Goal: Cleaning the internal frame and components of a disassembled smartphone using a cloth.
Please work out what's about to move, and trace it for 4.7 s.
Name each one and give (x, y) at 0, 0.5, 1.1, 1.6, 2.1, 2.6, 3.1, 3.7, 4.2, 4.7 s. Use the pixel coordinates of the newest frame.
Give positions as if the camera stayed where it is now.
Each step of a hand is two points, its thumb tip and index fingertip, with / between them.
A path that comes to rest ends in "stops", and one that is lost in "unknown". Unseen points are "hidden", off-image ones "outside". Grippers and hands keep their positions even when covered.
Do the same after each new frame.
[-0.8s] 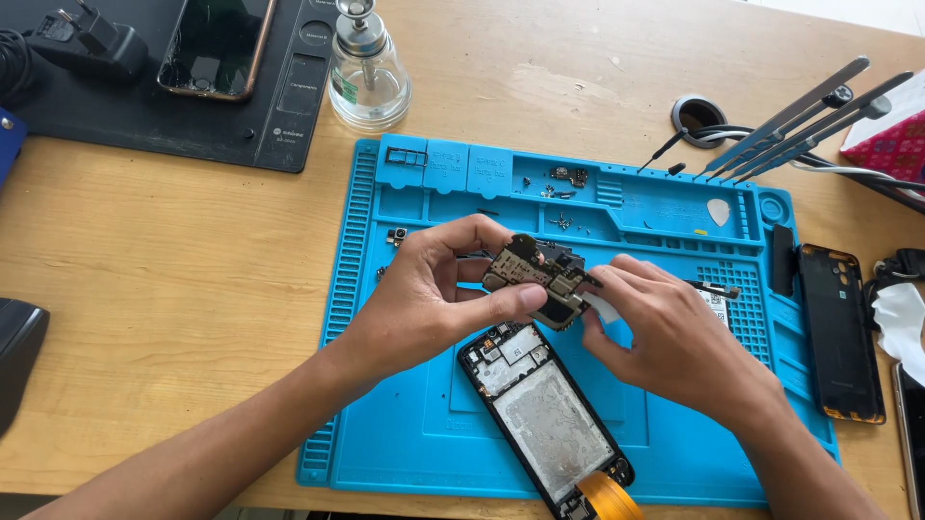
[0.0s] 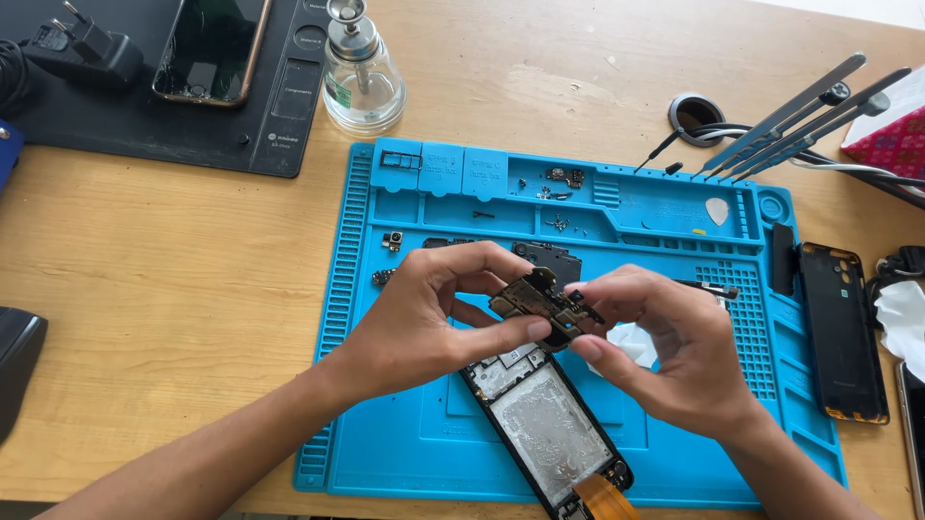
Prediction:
phone motherboard with copper shield: (546, 309) (558, 309) (548, 341) (534, 300) (547, 307) (552, 302) (559, 303) (545, 283) (541, 274) (489, 216)
tiny black camera module: hidden hidden hidden hidden hidden hidden hidden hidden (627, 255) (599, 265)
left hand: (543, 337)/(538, 287) (536, 336)/(551, 287) (528, 284)/(559, 282) (542, 320)/(536, 257) (552, 344)/(563, 265) (549, 351)/(571, 273) (557, 347)/(576, 270) (529, 310)/(547, 238) (516, 287)/(533, 226) (472, 228)/(468, 180)
right hand: (579, 343)/(574, 290) (599, 320)/(589, 306) (585, 338)/(592, 332) (569, 345)/(579, 325) (559, 329)/(568, 316) (559, 330)/(560, 308) (559, 327)/(572, 315) (567, 316)/(566, 289) (634, 272)/(623, 250) (616, 282)/(596, 260)

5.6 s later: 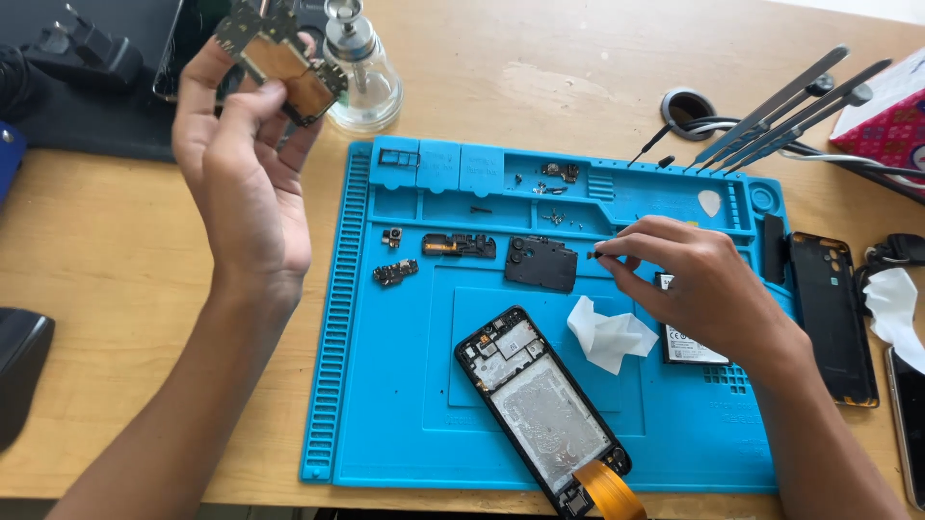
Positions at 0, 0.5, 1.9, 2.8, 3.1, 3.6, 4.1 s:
phone motherboard with copper shield: (282, 61) (299, 62) (543, 278) (480, 273) (482, 275) (463, 285) (454, 252)
white cleaning cloth: (608, 335) (608, 335) (614, 321) (563, 257) (575, 284) (540, 318) (530, 261)
tiny black camera module: (593, 254) (411, 243) (408, 237) (408, 237) (408, 237) (408, 237) hidden
left hand: (273, 92)/(241, 38) (287, 89)/(258, 40) (534, 317)/(529, 264) (483, 248)/(537, 218) (482, 244)/(545, 229) (525, 317)/(529, 301) (516, 262)/(515, 245)
right hand: (606, 273)/(596, 255) (420, 242)/(408, 242) (608, 335)/(597, 330) (563, 244)/(557, 215) (549, 289)/(573, 258) (568, 402)/(599, 267) outside

